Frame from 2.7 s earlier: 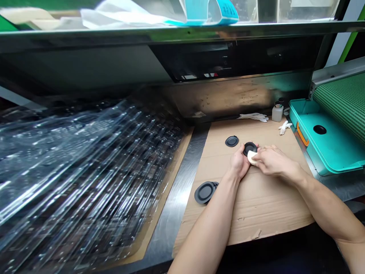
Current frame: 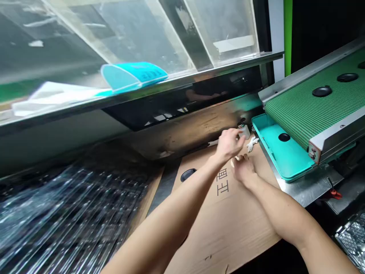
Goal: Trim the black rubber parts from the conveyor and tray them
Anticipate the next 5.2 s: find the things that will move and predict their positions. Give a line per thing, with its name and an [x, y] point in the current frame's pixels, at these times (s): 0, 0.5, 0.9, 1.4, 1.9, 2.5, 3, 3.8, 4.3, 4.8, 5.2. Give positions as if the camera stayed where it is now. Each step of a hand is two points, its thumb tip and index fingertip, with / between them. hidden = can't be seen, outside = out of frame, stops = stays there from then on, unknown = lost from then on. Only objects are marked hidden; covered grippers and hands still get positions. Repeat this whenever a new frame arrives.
black round rubber cap: [284, 137] [276, 134] [270, 132] [212, 169] [208, 169] [211, 172] [219, 172] [225, 174] [225, 172] [225, 172] [221, 172]
cream half-round sponge: [234, 161] [229, 163] [224, 164] [218, 166] [198, 174] [191, 180] [191, 194] stops
small white cloth: [252, 142] [252, 142] [252, 142] [252, 142] [252, 142] [252, 142] [253, 141] [247, 116] [247, 117] [246, 117] [226, 139]

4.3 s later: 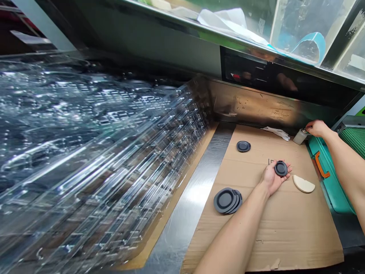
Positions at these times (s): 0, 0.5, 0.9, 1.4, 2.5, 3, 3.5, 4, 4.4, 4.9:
small white cloth: [306, 130] [307, 130] [300, 143] [284, 170] [280, 173] [301, 163] [288, 168] [285, 170] [297, 163] [288, 168]
right hand: [308, 129]/[305, 129] [308, 129]/[305, 129] [296, 142]/[296, 141] [283, 171]/[279, 172] [280, 172]/[276, 172] [297, 159]/[295, 159] [285, 167]/[282, 167] [283, 168]/[279, 168] [293, 161]/[292, 162] [285, 166]/[282, 166]

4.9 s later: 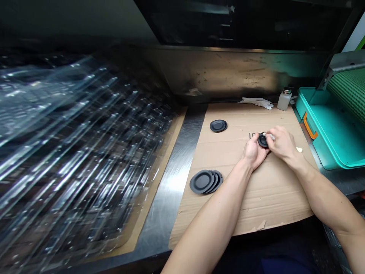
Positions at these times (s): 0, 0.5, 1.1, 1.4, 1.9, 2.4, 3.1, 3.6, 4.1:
black round rubber cap: [263, 141] [263, 137] [268, 141] [264, 136] [259, 132] [258, 134] [255, 138] [258, 139] [258, 140]
cream half-round sponge: [299, 150] [299, 150] [299, 150] [299, 150] [284, 147] [256, 140] [267, 138] stops
small white cloth: [270, 136] [280, 129] [279, 134] [289, 128] [293, 136] stops
left hand: [257, 132]/[267, 132] [252, 126]/[268, 130] [269, 128]/[272, 135] [274, 137]/[254, 116] [257, 125]/[248, 117] [251, 131]/[261, 128] [249, 131]/[258, 127] [253, 131]/[261, 129] [255, 133]/[262, 130]
right hand: [268, 135]/[265, 136] [274, 128]/[272, 129] [277, 133]/[275, 135] [285, 127]/[284, 127] [286, 153]/[284, 146] [255, 143]/[255, 135] [264, 142]/[263, 131] [264, 149]/[261, 143] [263, 136]/[263, 135]

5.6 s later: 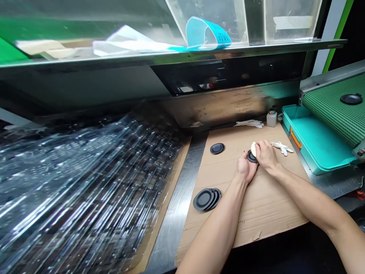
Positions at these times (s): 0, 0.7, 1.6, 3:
stack of black rubber caps: [206, 199] [206, 199] [206, 199] [215, 191]
cream half-round sponge: [254, 149] [253, 160] [265, 147] [263, 160]
left hand: [248, 150]/[253, 147] [246, 149]/[252, 144] [247, 149]/[253, 149] [223, 197]/[211, 180]
right hand: [256, 145]/[254, 147] [255, 153]/[252, 156] [269, 140]/[267, 142] [262, 151]/[261, 152]

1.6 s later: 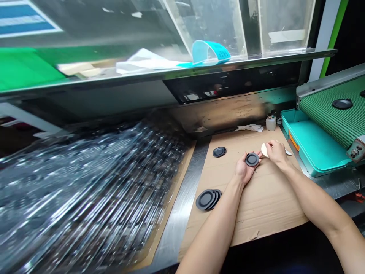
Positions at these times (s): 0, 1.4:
stack of black rubber caps: [208, 199] [216, 192]
cream half-round sponge: [265, 150] [263, 162]
left hand: [247, 152]/[253, 152] [224, 198]/[213, 181]
right hand: [268, 143]/[266, 145] [262, 154]/[261, 155]

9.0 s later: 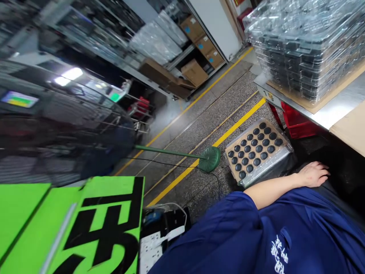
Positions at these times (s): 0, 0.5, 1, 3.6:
orange-handled scissors: hidden hidden outside [273, 144]
left hand: [328, 179]/[330, 175] [324, 176]/[326, 171] [312, 175]/[312, 171] [243, 147]/[238, 144]

